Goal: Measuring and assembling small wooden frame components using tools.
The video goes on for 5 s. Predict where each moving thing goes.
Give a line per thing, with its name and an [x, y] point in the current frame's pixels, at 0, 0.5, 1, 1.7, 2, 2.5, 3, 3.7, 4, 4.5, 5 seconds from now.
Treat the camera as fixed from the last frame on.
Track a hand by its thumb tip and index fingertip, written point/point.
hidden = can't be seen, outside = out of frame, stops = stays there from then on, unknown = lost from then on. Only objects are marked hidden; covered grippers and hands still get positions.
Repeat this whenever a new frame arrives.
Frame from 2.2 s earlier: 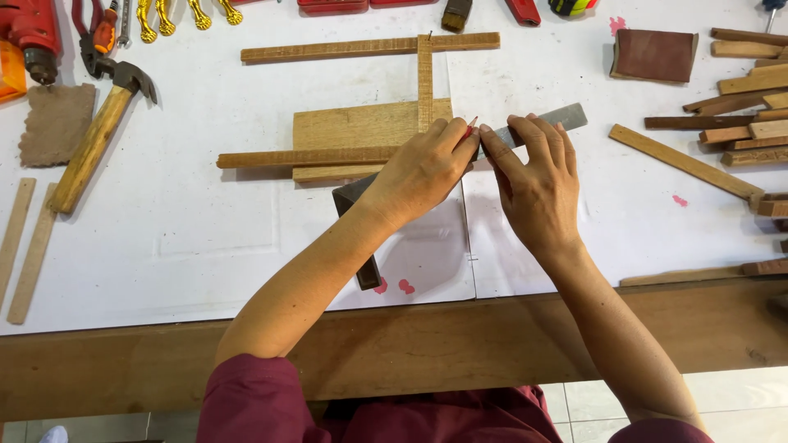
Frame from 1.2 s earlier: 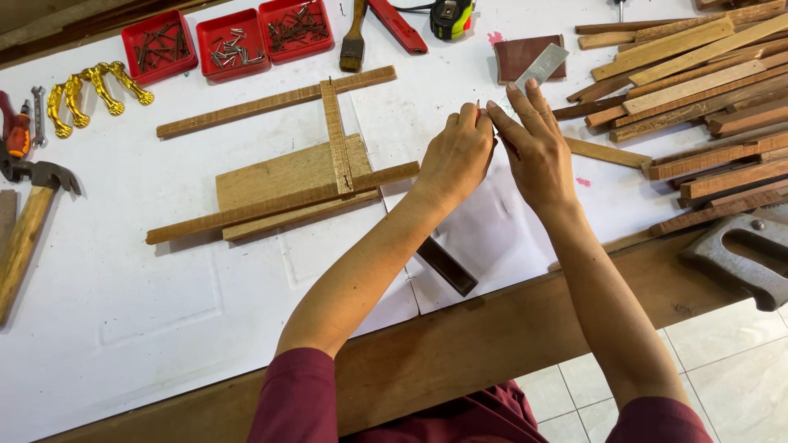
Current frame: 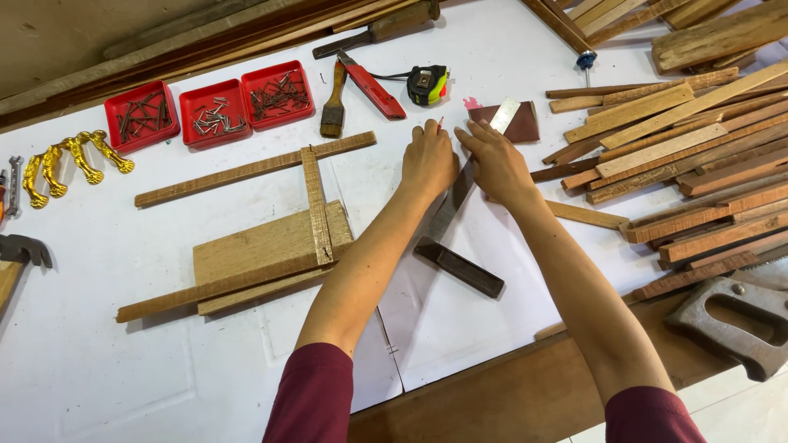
metal try square with dark handle: [456, 199] [446, 213] [474, 198] stops
red pencil: [438, 128] [432, 136] [425, 144] stops
thin pale wooden slat: outside outside outside outside outside outside outside [111, 273] [201, 223] [272, 204] [280, 205]
left hand: [449, 157]/[442, 147] [420, 158]/[420, 140] [334, 174]/[328, 156] [117, 327]/[95, 308] [45, 413]/[18, 402] outside outside [103, 330]/[94, 310] [194, 271]/[188, 253] [258, 236]/[262, 221] [278, 224]/[277, 219]
right hand: [478, 158]/[456, 128] [433, 154]/[425, 129] [338, 168]/[324, 141] [110, 324]/[69, 309] [36, 409]/outside outside outside [109, 316]/[76, 304] [197, 264]/[176, 249] [276, 230]/[252, 214] [302, 253]/[289, 225]

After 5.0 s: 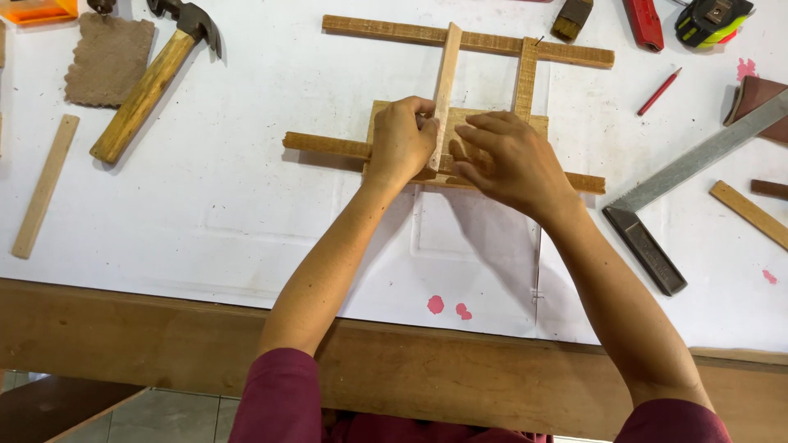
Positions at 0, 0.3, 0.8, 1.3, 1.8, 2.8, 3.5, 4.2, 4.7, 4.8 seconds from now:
left hand: [434, 119]/[433, 111] [437, 123]/[432, 107] [422, 162]/[430, 135] [417, 180]/[429, 156] [463, 147]/[438, 98] [445, 147]/[441, 114] [446, 151]/[441, 122] stops
right hand: [457, 169]/[458, 130] [459, 176]/[463, 152] [460, 175]/[460, 161] [464, 181]/[462, 167] [478, 197]/[472, 175] [476, 188]/[469, 171] [471, 193]/[451, 172] stops

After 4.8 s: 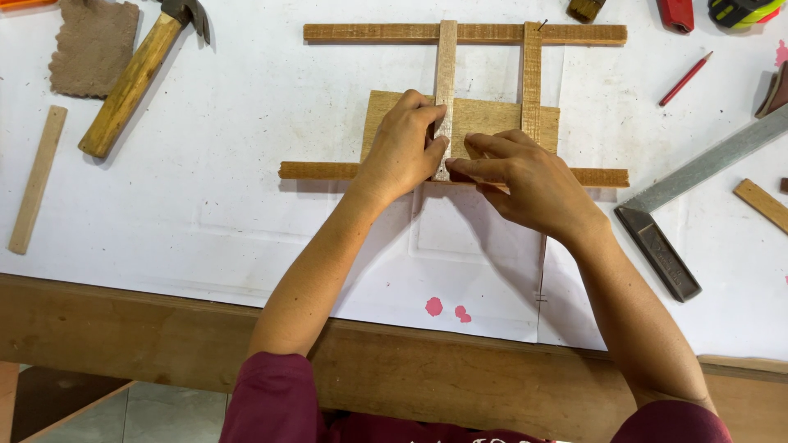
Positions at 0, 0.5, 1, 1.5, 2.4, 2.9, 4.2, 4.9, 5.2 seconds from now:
thin pale wooden slat: [445, 101] [443, 82] [448, 157] stops
claw hammer with wooden handle: [135, 74] [135, 74] [135, 74] [135, 74] [135, 74] [135, 74] [135, 74] [135, 74] [158, 160]
small metal nail: hidden hidden hidden hidden outside outside [440, 222] [292, 154] [202, 146]
left hand: [446, 143]/[442, 111] [453, 115]/[450, 81] [522, 4]/outside outside outside outside [431, 217]/[447, 200] [263, 151]/[252, 141] [204, 140]/[177, 117]
right hand: [474, 189]/[450, 168] [474, 163]/[469, 129] [560, 9]/outside outside outside outside [453, 228]/[450, 220] [302, 158]/[293, 150] [209, 146]/[202, 139]

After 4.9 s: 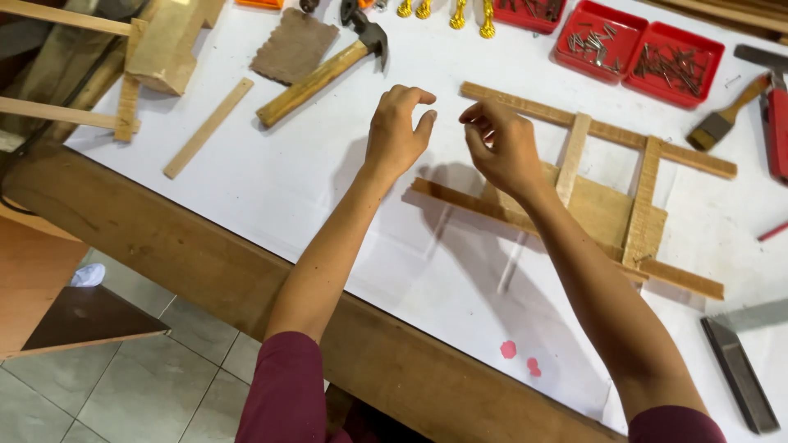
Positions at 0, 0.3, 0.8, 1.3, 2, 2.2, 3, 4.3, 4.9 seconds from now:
claw hammer with wooden handle: [323, 76] [323, 100] [338, 112] [396, 133] [477, 256] [476, 266] [472, 270] [477, 277] [483, 280]
small metal nail: [464, 121] [379, 96] [383, 99] [466, 99] [578, 263] [571, 269] [560, 276] stops
left hand: [432, 115]/[430, 103] [371, 97]/[364, 71] [361, 99]/[362, 76] [438, 112]/[427, 104] [540, 252]/[527, 228] [538, 263]/[525, 240] [533, 267]/[519, 244] [544, 274]/[537, 248] [545, 283]/[551, 249]
right hand: [471, 127]/[466, 118] [385, 98]/[382, 91] [387, 103]/[385, 97] [475, 109]/[475, 99] [586, 271]/[587, 261] [578, 276]/[580, 269] [566, 282]/[570, 273] [566, 281]/[596, 268] [562, 283]/[598, 276]

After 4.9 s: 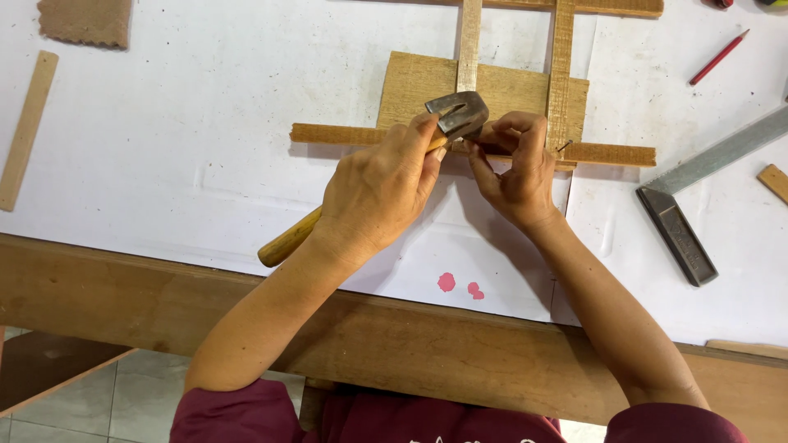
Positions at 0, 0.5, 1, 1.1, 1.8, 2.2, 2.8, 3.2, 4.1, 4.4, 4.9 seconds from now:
claw hammer with wooden handle: [382, 175] [388, 173] [388, 173] [393, 170] [385, 168] [385, 174] [392, 178] [388, 179] [388, 169] [390, 169] [393, 163]
left hand: [437, 156]/[429, 114] [444, 151]/[436, 105] [445, 157]/[441, 109] [448, 151]/[446, 105] [445, 145]/[442, 98] [441, 149]/[436, 111] [450, 155]/[443, 115] [445, 158]/[440, 115] [444, 146]/[442, 99] [445, 148]/[442, 105] [448, 141]/[444, 97]
right hand: [472, 146]/[504, 125] [468, 144]/[505, 127] [470, 141]/[508, 122] [471, 142]/[508, 121] [471, 142]/[506, 123] [474, 142]/[510, 107] [470, 142]/[508, 124] [477, 143]/[508, 121] [467, 144]/[503, 100] stops

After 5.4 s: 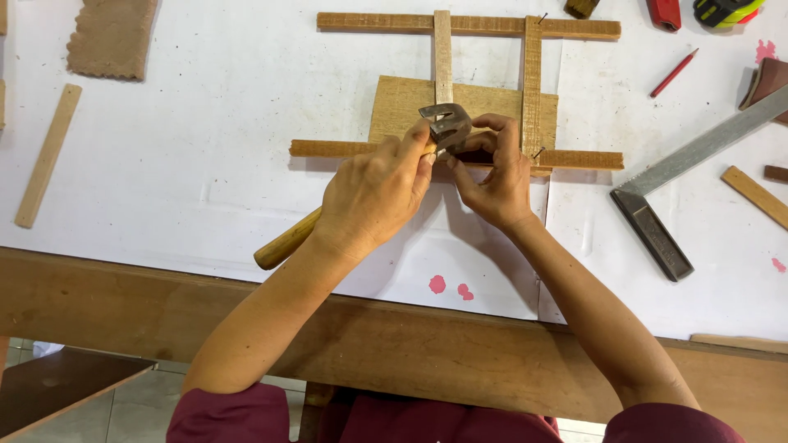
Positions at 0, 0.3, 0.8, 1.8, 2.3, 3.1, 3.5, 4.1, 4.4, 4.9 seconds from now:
claw hammer with wooden handle: [373, 182] [372, 179] [371, 177] [370, 168] [376, 165] [389, 182] [390, 105] [395, 44] [398, 40] [401, 38]
left hand: [428, 160]/[422, 121] [426, 156]/[419, 119] [423, 153]/[415, 118] [416, 157]/[396, 121] [423, 147]/[403, 127] [444, 163]/[428, 145] [427, 87]/[418, 57] [427, 25]/outside [427, 22]/outside [430, 24]/outside
right hand: [454, 159]/[478, 123] [453, 160]/[477, 123] [454, 157]/[479, 122] [455, 158]/[479, 107] [452, 154]/[470, 111] [469, 146]/[487, 108] [492, 97]/[495, 73] [474, 43]/[475, 3] [474, 44]/outside [464, 36]/[463, 2]

